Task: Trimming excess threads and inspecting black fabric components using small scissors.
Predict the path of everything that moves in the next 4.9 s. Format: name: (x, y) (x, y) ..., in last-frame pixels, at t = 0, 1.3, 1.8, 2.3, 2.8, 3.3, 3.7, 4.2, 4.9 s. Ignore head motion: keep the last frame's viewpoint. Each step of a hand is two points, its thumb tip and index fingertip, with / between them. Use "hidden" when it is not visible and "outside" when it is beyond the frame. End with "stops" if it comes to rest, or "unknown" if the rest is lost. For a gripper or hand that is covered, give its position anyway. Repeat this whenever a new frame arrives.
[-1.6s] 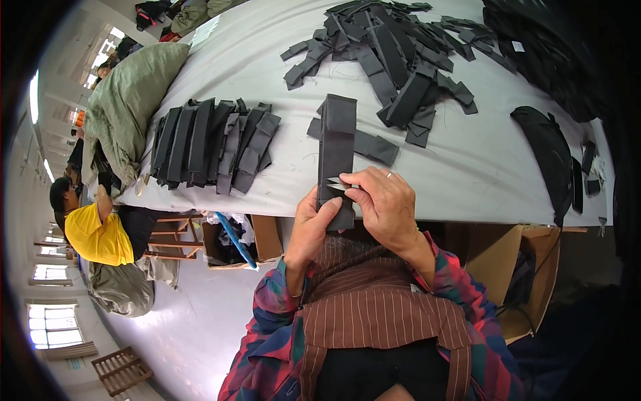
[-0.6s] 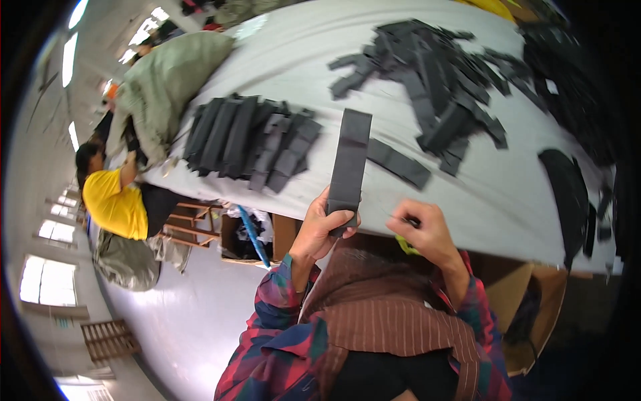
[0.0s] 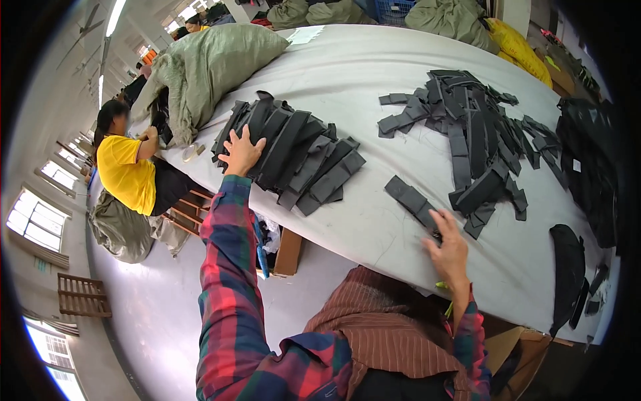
black fabric strap: (417, 206) (391, 237) (385, 240) (392, 253) (392, 254) (392, 257) (394, 259) (398, 265) (397, 274)
small thread snips with yellow-green handle: (438, 239) (433, 278) (439, 270) (444, 251) (444, 252) (442, 255) (445, 253) (443, 256) (454, 255)
left hand: (258, 141)/(243, 124) (396, 227)/(423, 246) (384, 227)/(411, 252) (398, 237)/(418, 265) (398, 237)/(420, 264) (397, 239)/(418, 270) (400, 240)/(419, 273) (403, 248)/(420, 272) (406, 257)/(415, 279)
right hand: (429, 239)/(434, 215) (428, 269)/(417, 267) (429, 276)/(437, 261) (441, 255)/(447, 244) (443, 257)/(448, 247) (441, 260)/(445, 250) (441, 257)/(447, 249) (442, 261)/(447, 255) (447, 258)/(453, 254)

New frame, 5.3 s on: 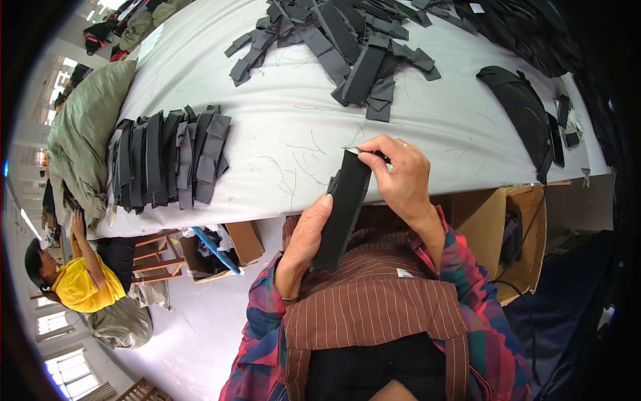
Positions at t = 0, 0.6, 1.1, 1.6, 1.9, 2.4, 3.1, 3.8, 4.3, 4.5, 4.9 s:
black fabric strap: (342, 208) (352, 181) (329, 173) (339, 176) (326, 164) (329, 166) (314, 165) (317, 164) (316, 162) stops
small thread snips with yellow-green handle: (367, 154) (383, 138) (353, 184) (355, 175) (351, 186) (354, 172) (354, 180) (352, 183) (343, 207) (342, 203) (339, 209)
left hand: (322, 194)/(347, 205) (340, 217)/(356, 198) (333, 215)/(337, 185) (345, 238)/(347, 191) (339, 223)/(338, 185) (344, 215)/(339, 188) (321, 202)/(325, 190) (324, 205)/(327, 190) (337, 215)/(328, 183) (337, 216)/(325, 178) (337, 218)/(323, 175)
right hand: (363, 154)/(369, 147) (359, 140)/(357, 136) (357, 191)/(352, 176) (354, 181)/(353, 170) (353, 191)/(351, 178) (349, 175)/(354, 167) (355, 186)/(356, 174) (353, 188)/(355, 177) (336, 225)/(331, 198) (341, 217)/(335, 194) (341, 214)/(334, 197)

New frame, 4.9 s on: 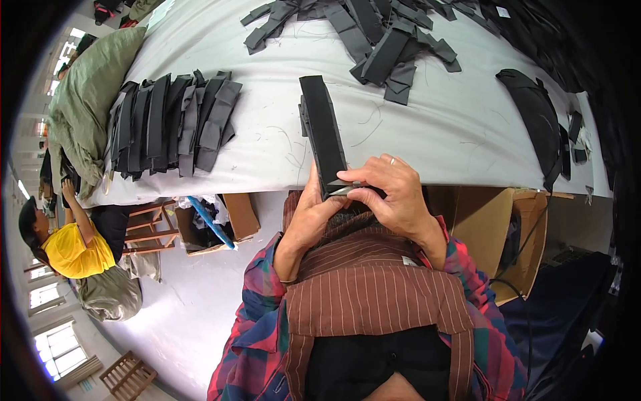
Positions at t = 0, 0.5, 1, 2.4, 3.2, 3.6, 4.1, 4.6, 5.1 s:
black fabric strap: (324, 138) (328, 138) (344, 148) (348, 160) (336, 156) (340, 161) (345, 158) (335, 160) (321, 164)
small thread snips with yellow-green handle: (350, 187) (357, 179) (361, 178) (381, 144) (390, 156) (366, 176) (354, 171) (348, 169) (372, 168)
left hand: (346, 197)/(334, 152) (348, 195)/(340, 153) (316, 168)/(352, 176) (339, 185)/(352, 184) (332, 180)/(334, 161) (333, 184)/(337, 167) (338, 189)/(336, 177) (328, 186)/(326, 175) (316, 183)/(315, 176)
right hand: (351, 193)/(346, 175) (353, 187)/(351, 169) (361, 176)/(354, 164) (366, 143)/(369, 143) (378, 161)/(380, 142) (372, 179)/(371, 169) (356, 179)/(358, 166) (352, 176)/(353, 164) (364, 175)/(369, 157)

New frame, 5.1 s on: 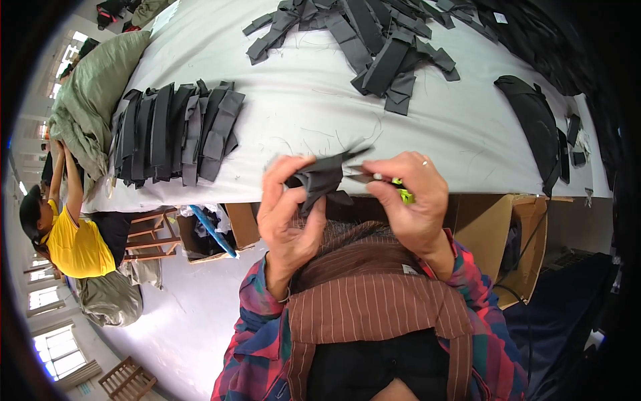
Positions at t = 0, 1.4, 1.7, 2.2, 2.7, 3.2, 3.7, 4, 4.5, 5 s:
black fabric strap: (324, 175) (331, 152) (345, 157) (333, 153) (333, 157) (326, 157) (326, 156) (332, 163) (359, 210) (345, 225)
small thread snips with yellow-green handle: (373, 179) (362, 211) (361, 175) (378, 193) (365, 200) (380, 196) (377, 197) (379, 202) (399, 197) (377, 178)
left hand: (318, 194)/(318, 188) (341, 189)/(344, 168) (346, 193)/(350, 170) (342, 182)/(339, 160) (342, 188)/(340, 164) (335, 188)/(332, 163) (334, 190)/(331, 164) (334, 194)/(332, 167) (331, 201)/(314, 155) (336, 185)/(349, 176)
right hand: (366, 186)/(370, 170) (370, 201)/(362, 195) (360, 182)/(359, 172) (377, 198)/(379, 188) (373, 204)/(374, 195) (384, 201)/(383, 193) (380, 201)/(383, 195) (380, 208)/(383, 200) (373, 195)/(376, 195) (366, 184)/(365, 182)

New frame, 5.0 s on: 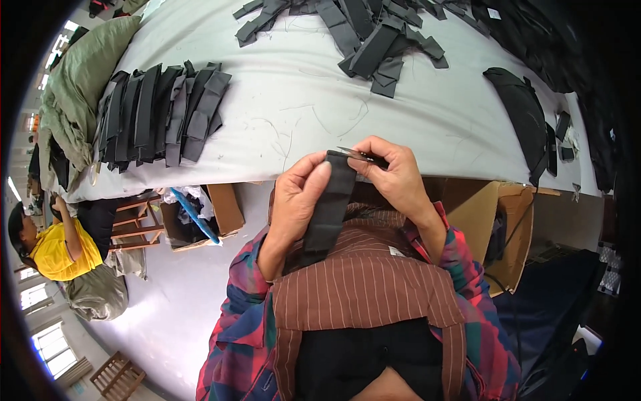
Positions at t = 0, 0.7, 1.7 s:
small thread snips with yellow-green handle: (363, 156) (341, 154) (365, 156)
left hand: (321, 162)/(335, 154) (320, 163)/(331, 157) (313, 158)/(319, 140)

